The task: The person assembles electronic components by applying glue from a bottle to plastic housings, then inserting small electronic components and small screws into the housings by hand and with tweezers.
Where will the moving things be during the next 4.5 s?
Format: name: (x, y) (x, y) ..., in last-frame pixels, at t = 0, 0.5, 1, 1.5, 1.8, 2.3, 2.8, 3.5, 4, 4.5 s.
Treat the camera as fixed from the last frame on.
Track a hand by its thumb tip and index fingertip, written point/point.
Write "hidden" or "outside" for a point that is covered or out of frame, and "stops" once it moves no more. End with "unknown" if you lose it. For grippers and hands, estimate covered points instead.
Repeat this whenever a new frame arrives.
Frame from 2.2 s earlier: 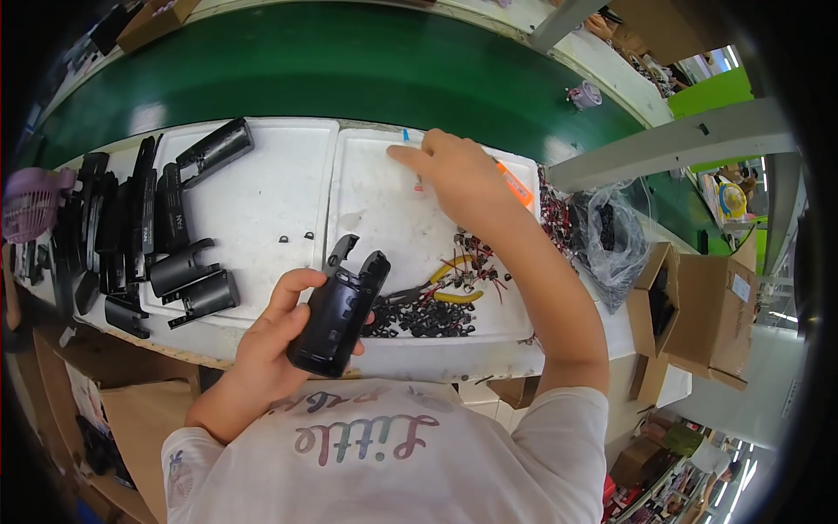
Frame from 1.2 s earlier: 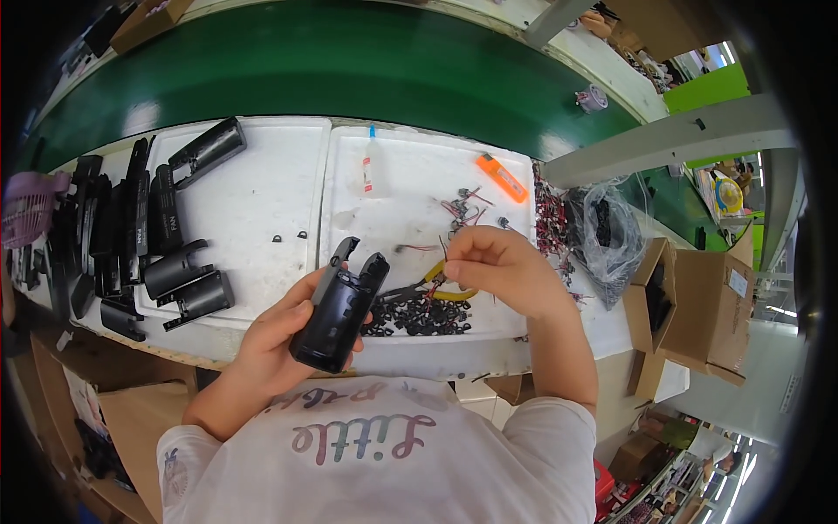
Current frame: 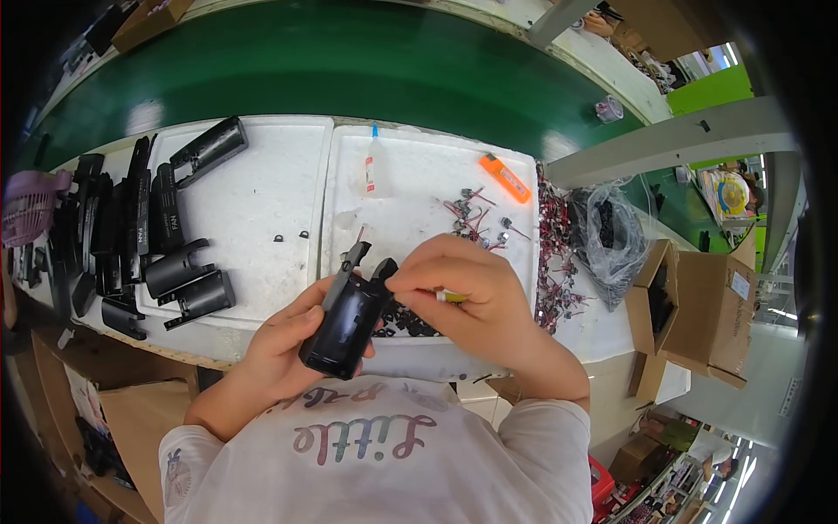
black plastic fan housing: (347, 317) (353, 315) (356, 316) (353, 283) (356, 252) (455, 104) (488, 116) stops
black plastic fan housing: (203, 296) (203, 296) (203, 296) (203, 296) (203, 296) (210, 291) (322, 306) (252, 273) (316, 326) (335, 341)
small component with red and black wires: (397, 288) (368, 276) (369, 280) (361, 243) hidden hidden hidden hidden hidden hidden
left hand: (314, 303)/(359, 277) (326, 310)/(368, 285) (335, 316)/(371, 286) (319, 273)/(368, 257) (333, 278)/(365, 253) (215, 317)/(202, 268) (314, 329)/(332, 293) (212, 294)/(212, 222) (292, 333)/(315, 265) (297, 314)/(348, 283)
right hand: (411, 296)/(400, 286) (388, 285)/(385, 277) (379, 285)/(379, 278) (421, 284)/(417, 258) (390, 322)/(387, 307) (463, 122)/(467, 109) (341, 337)/(331, 279) (359, 312)/(363, 304) (364, 292)/(366, 287) (381, 304)/(366, 294)

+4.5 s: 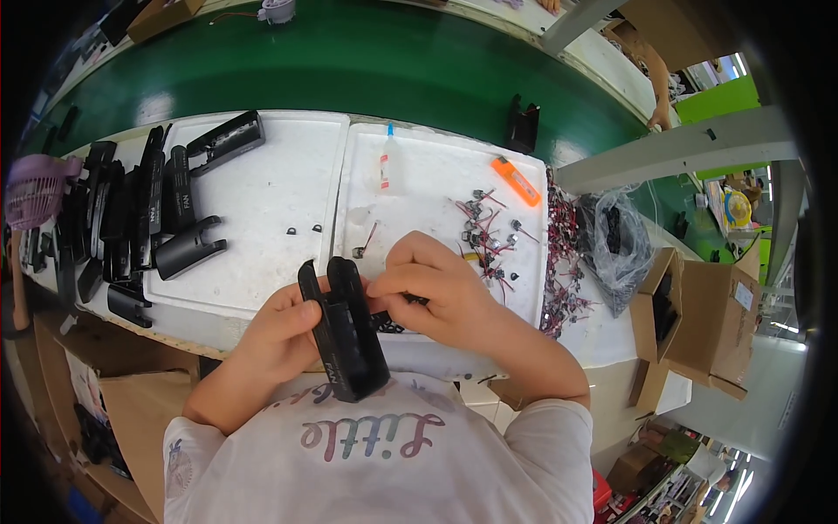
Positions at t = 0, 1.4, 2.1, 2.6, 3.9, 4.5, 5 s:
black plastic fan housing: (346, 334) (359, 324) (369, 319) (320, 312) (340, 331) (327, 325) (308, 263)
glue bottle with blue tip: (390, 165) (390, 165) (390, 165) (398, 169) (443, 302) (422, 163) (398, 163)
left hand: (310, 306)/(360, 278) (371, 356)/(364, 276) (376, 350)/(361, 258) (298, 296)/(335, 273) (326, 330)/(360, 281) (301, 277)/(355, 264) (340, 305)/(347, 256)
right hand: (392, 300)/(377, 289) (374, 311)/(383, 305) (380, 289)/(383, 279) (413, 177)/(399, 161) (388, 317)/(388, 288) (438, 171)/(410, 154) (368, 261)/(369, 255)

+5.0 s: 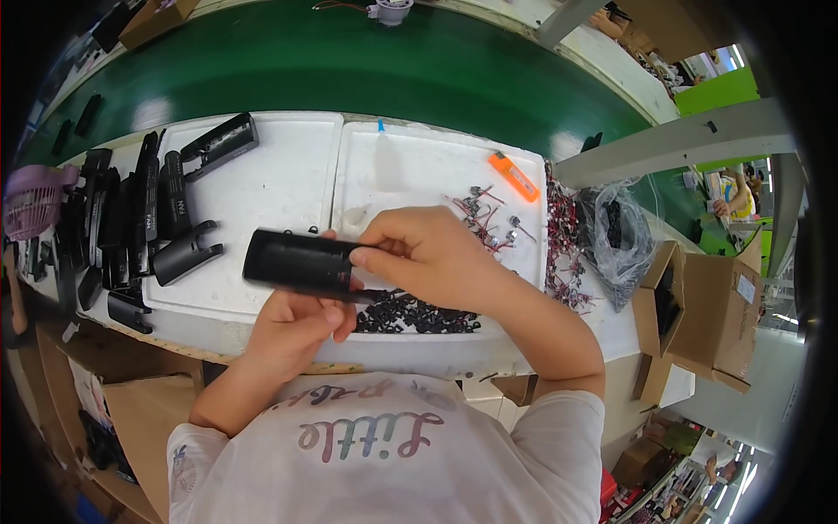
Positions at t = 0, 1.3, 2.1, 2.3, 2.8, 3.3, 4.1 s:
black plastic fan housing: (304, 265) (302, 284) (324, 332) (332, 327) (290, 270) (300, 278) (307, 286)
glue bottle with blue tip: (386, 161) (386, 161) (386, 161) (386, 161) (402, 165) (451, 289) (435, 328)
left hand: (337, 307)/(344, 257) (288, 305)/(346, 276) (370, 359)/(352, 285) (369, 351)/(356, 282) (277, 288)/(319, 262) (276, 312)/(330, 280) (296, 334)/(342, 298)
right hand: (364, 262)/(365, 255) (383, 298)/(374, 276) (379, 303)/(390, 298) (381, 296)/(398, 288) (415, 173)/(401, 152) (402, 313)/(394, 294) (369, 352)/(376, 323)

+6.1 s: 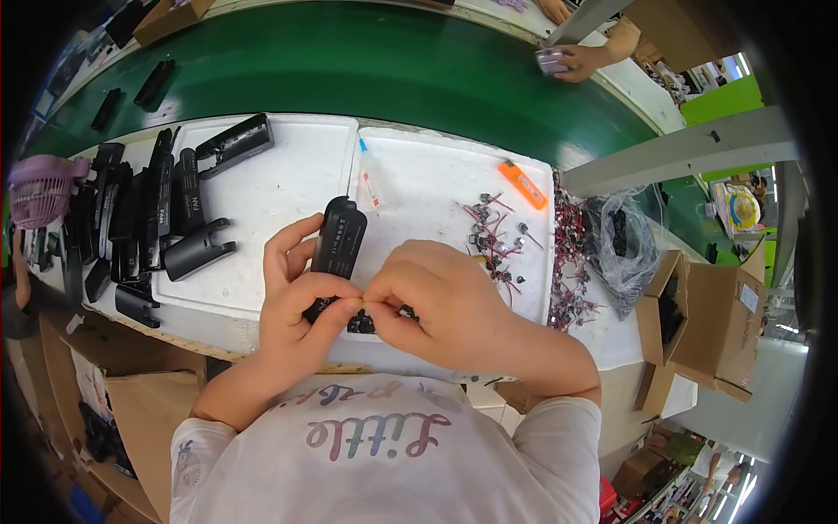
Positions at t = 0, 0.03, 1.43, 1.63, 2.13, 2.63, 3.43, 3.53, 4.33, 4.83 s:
black plastic fan housing: (335, 255) (335, 256) (358, 300) (356, 299) (341, 278) (382, 116) (554, 132) stops
black plastic fan housing: (196, 250) (196, 250) (196, 250) (196, 250) (196, 250) (196, 250) (288, 252) (312, 262) (342, 297) (341, 304)
small component with red and black wires: (363, 301) (363, 302) (369, 266) (367, 267) (359, 246) (394, 87) hidden hidden hidden hidden
left hand: (354, 299)/(353, 291) (354, 299)/(354, 291) (321, 294)/(354, 254) (323, 292)/(353, 254) (309, 253)/(347, 231) (246, 255)/(235, 218) (289, 262)/(283, 212) (292, 248)/(318, 235) (326, 284)/(361, 248) (325, 306)/(355, 255)
right hand: (382, 304)/(387, 296) (379, 306)/(384, 297) (388, 278)/(391, 272) (384, 280)/(384, 272) (397, 266)/(399, 238) (413, 179)/(416, 160) (402, 309)/(395, 305) (402, 307)/(397, 304) (405, 270)/(395, 257) (401, 289)/(403, 281)

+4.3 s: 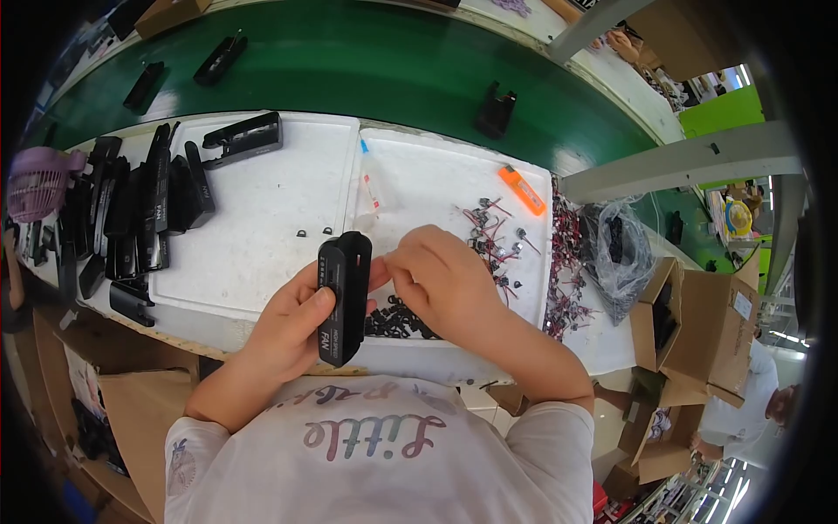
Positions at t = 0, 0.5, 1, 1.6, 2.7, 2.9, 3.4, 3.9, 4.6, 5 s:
black plastic fan housing: (343, 299) (342, 305) (345, 313) (364, 313) (363, 308) (353, 304) (316, 298) (338, 317) (345, 326) (344, 314)
glue bottle with blue tip: (375, 181) (375, 181) (375, 181) (375, 181) (375, 181) (375, 181) (382, 179) (461, 290) (448, 305) (442, 181)
small black plastic insert: hidden (387, 281) (384, 278) (368, 300) hidden hidden hidden hidden hidden hidden
left hand: (328, 286)/(362, 250) (326, 308)/(355, 256) (334, 323)/(354, 266) (372, 362)/(364, 282) (371, 348)/(354, 270) (360, 330)/(349, 257) (291, 278)/(334, 273) (318, 303)/(357, 279) (329, 315)/(365, 284) (324, 296)/(361, 279)
right hand: (404, 273)/(395, 260) (401, 291)/(403, 283) (400, 288)/(396, 275) (380, 312)/(384, 301) (371, 287)/(387, 274) (374, 260)/(382, 252) (398, 192)/(384, 181) (415, 310)/(418, 266) (398, 318)/(403, 279) (433, 185)/(425, 161)

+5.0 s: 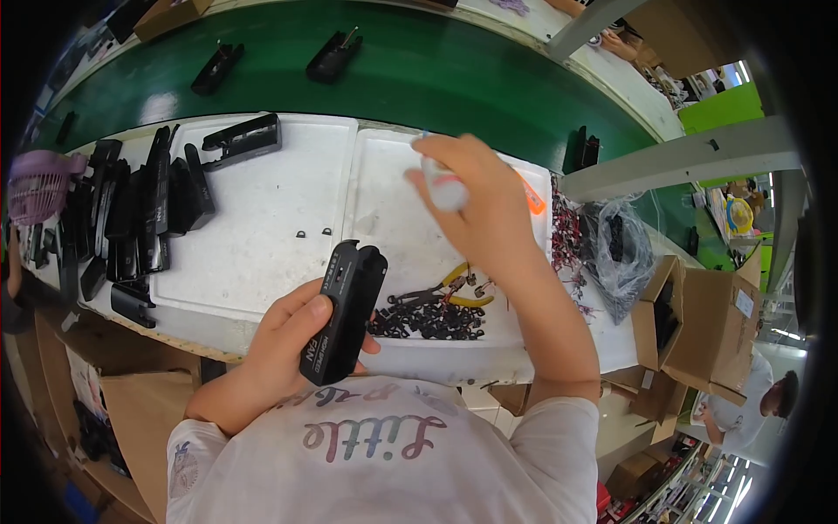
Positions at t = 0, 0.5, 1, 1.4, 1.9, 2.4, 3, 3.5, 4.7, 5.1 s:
black plastic fan housing: (343, 314) (351, 324) (296, 266) (291, 271) (318, 302) (328, 306) (326, 303) (344, 351) (323, 264) (313, 262)
glue bottle with blue tip: (441, 181) (397, 165) (397, 165) (397, 165) (397, 165) (397, 165) (397, 165) (397, 165) (397, 165) (408, 167)
small black plastic insert: hidden hidden hidden hidden (379, 279) (377, 261) (374, 307) (376, 308) hidden hidden
left hand: (323, 297)/(360, 280) (334, 275)/(373, 289) (291, 301)/(309, 240) (280, 298)/(306, 240) (319, 336)/(357, 272) (338, 347)/(357, 266) (342, 344)/(344, 271) (377, 370)/(361, 300) (322, 286)/(327, 262) (285, 262)/(321, 257)
right hand: (431, 185)/(423, 160) (395, 268)/(376, 257) (388, 258)/(384, 254) (379, 327)/(381, 319) (392, 287)/(395, 282) (390, 273)/(397, 260) (387, 315)/(392, 305) (391, 305)/(398, 291) (379, 273)/(388, 264) (420, 176)/(413, 163)

